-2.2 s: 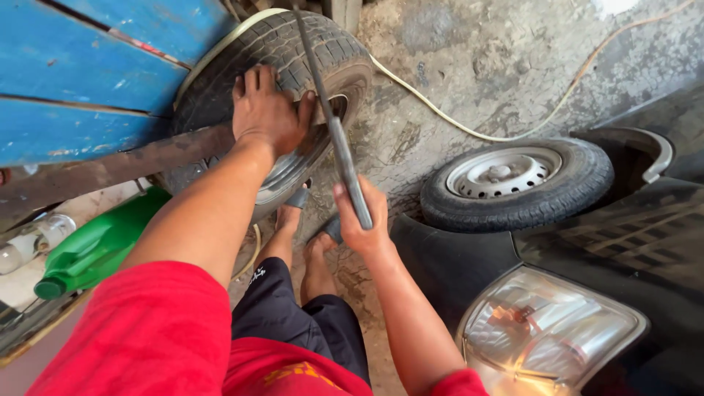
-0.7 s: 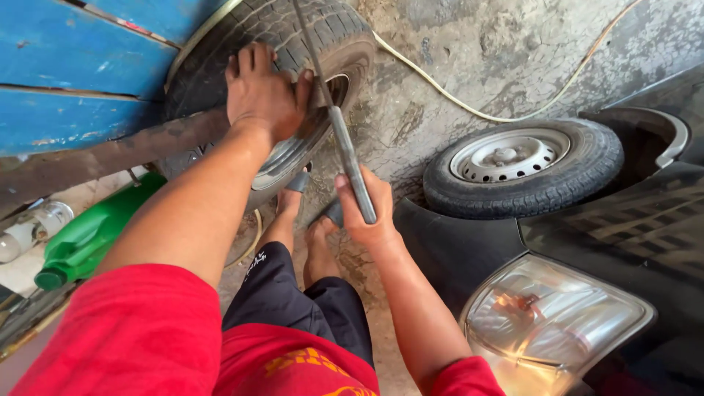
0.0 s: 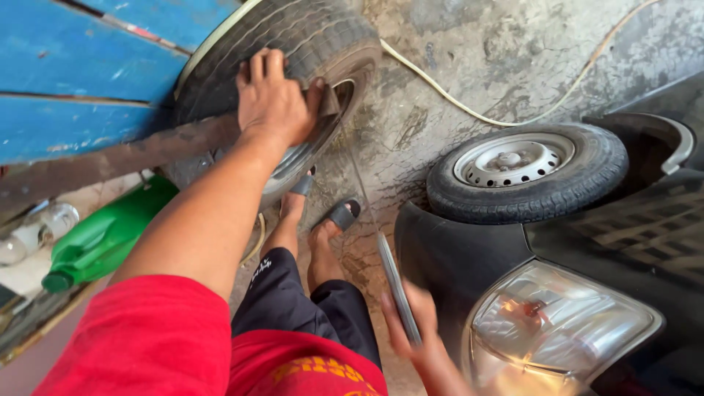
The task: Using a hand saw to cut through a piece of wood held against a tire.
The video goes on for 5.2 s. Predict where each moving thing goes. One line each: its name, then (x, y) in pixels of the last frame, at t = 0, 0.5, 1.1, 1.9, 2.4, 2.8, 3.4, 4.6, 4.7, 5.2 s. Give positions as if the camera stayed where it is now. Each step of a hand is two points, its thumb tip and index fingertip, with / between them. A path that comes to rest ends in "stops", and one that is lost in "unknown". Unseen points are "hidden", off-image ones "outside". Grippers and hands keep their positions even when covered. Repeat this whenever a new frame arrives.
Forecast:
hand saw with gray handle: (363, 192) (359, 167) (357, 166) (344, 112) (367, 145) (336, 114) (356, 139) (368, 117) (368, 116) (346, 113)
long dark wooden plank: (137, 155) (140, 154) (134, 154) (146, 153) (134, 167) (125, 155) (122, 148) (99, 159) (96, 158) (84, 152)
left hand: (322, 83)/(297, 94) (320, 84)/(290, 84) (314, 80)/(292, 88) (315, 79)/(294, 94) (304, 83)/(290, 82) (293, 113)/(290, 65) (287, 114)/(289, 69) (304, 81)/(286, 58) (306, 79)/(287, 57) (312, 82)/(282, 63)
right hand: (385, 294)/(386, 298) (386, 286)/(384, 278) (383, 286)/(385, 282) (364, 211)/(368, 217) (389, 272)/(392, 267) (357, 218)/(360, 218) (380, 247)/(382, 245) (380, 233)/(381, 231) (379, 233)/(380, 232) (369, 223)/(369, 224)

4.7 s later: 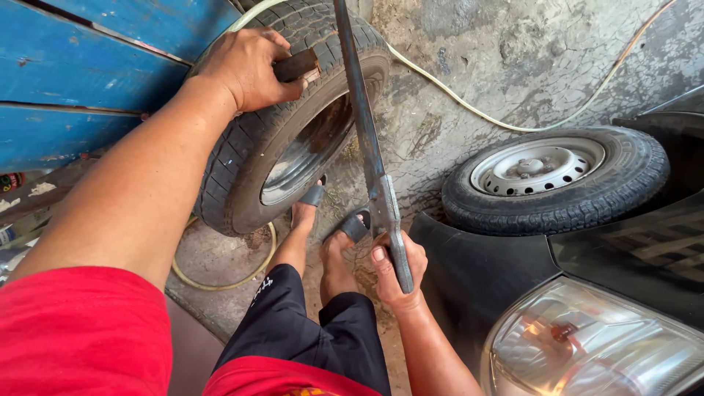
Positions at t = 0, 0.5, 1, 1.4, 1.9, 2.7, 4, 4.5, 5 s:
hand saw with gray handle: (366, 123) (341, 121) (335, 96) (325, 83) (347, 141) (338, 135) (369, 174) (364, 159) (360, 173)
long dark wooden plank: (97, 165) (86, 160) (102, 152) (103, 154) (107, 145) (104, 145) (109, 156) (114, 166) (140, 147)
left hand: (305, 86)/(288, 65) (312, 89)/(283, 70) (311, 103)/(274, 56) (301, 95)/(276, 58) (302, 93)/(277, 60) (294, 94)/(272, 63) (300, 97)/(278, 65) (303, 108)/(277, 72) (313, 122)/(289, 80)
right hand: (376, 246)/(378, 244) (364, 236)/(365, 236) (359, 205)/(362, 208) (349, 183)/(353, 188) (378, 257)/(381, 260) (363, 239)/(364, 232) (404, 293)/(401, 271) (410, 282)/(411, 289) (396, 292)/(400, 297)

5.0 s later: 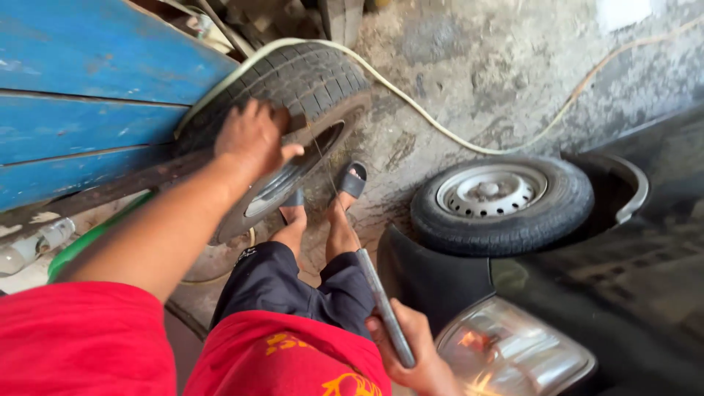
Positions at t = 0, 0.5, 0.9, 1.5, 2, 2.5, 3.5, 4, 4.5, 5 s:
hand saw with gray handle: (341, 209) (324, 158) (330, 162) (321, 142) (322, 168) (342, 221) (294, 104) (319, 161) (357, 150) (360, 165)
long dark wooden plank: (137, 181) (141, 179) (142, 173) (142, 175) (125, 186) (137, 176) (140, 193) (136, 200) (153, 188) (175, 172)
left hand: (300, 155)/(278, 116) (296, 152)/(279, 119) (299, 141)/(283, 120) (298, 143)/(279, 123) (295, 150)/(282, 126) (298, 147)/(283, 127) (291, 142)/(266, 126) (278, 134)/(264, 115) (291, 137)/(266, 118) (287, 136)/(270, 117)
right hand: (370, 320)/(375, 325) (342, 238)/(344, 234) (358, 256)/(359, 261) (340, 226)/(343, 229) (349, 270)/(350, 262) (362, 304)/(358, 294) (334, 226)/(332, 211) (359, 289)/(357, 261) (377, 267)/(392, 270) (379, 261)/(383, 261)

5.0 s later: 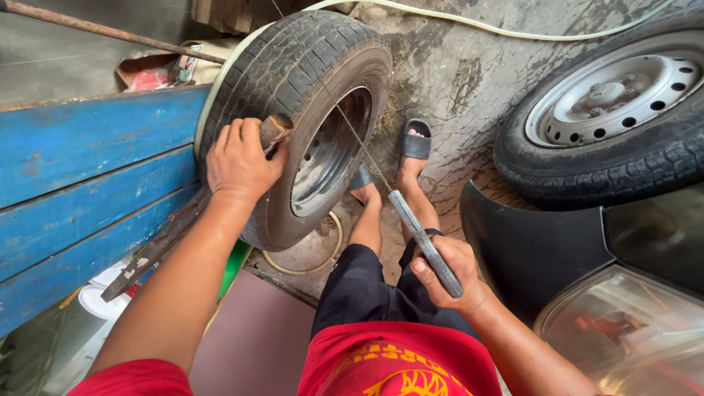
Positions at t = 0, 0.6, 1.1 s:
hand saw with gray handle: (365, 152) (390, 126) (362, 137)
right hand: (411, 261)/(418, 259) (427, 243)/(430, 245) (417, 252)/(419, 250)

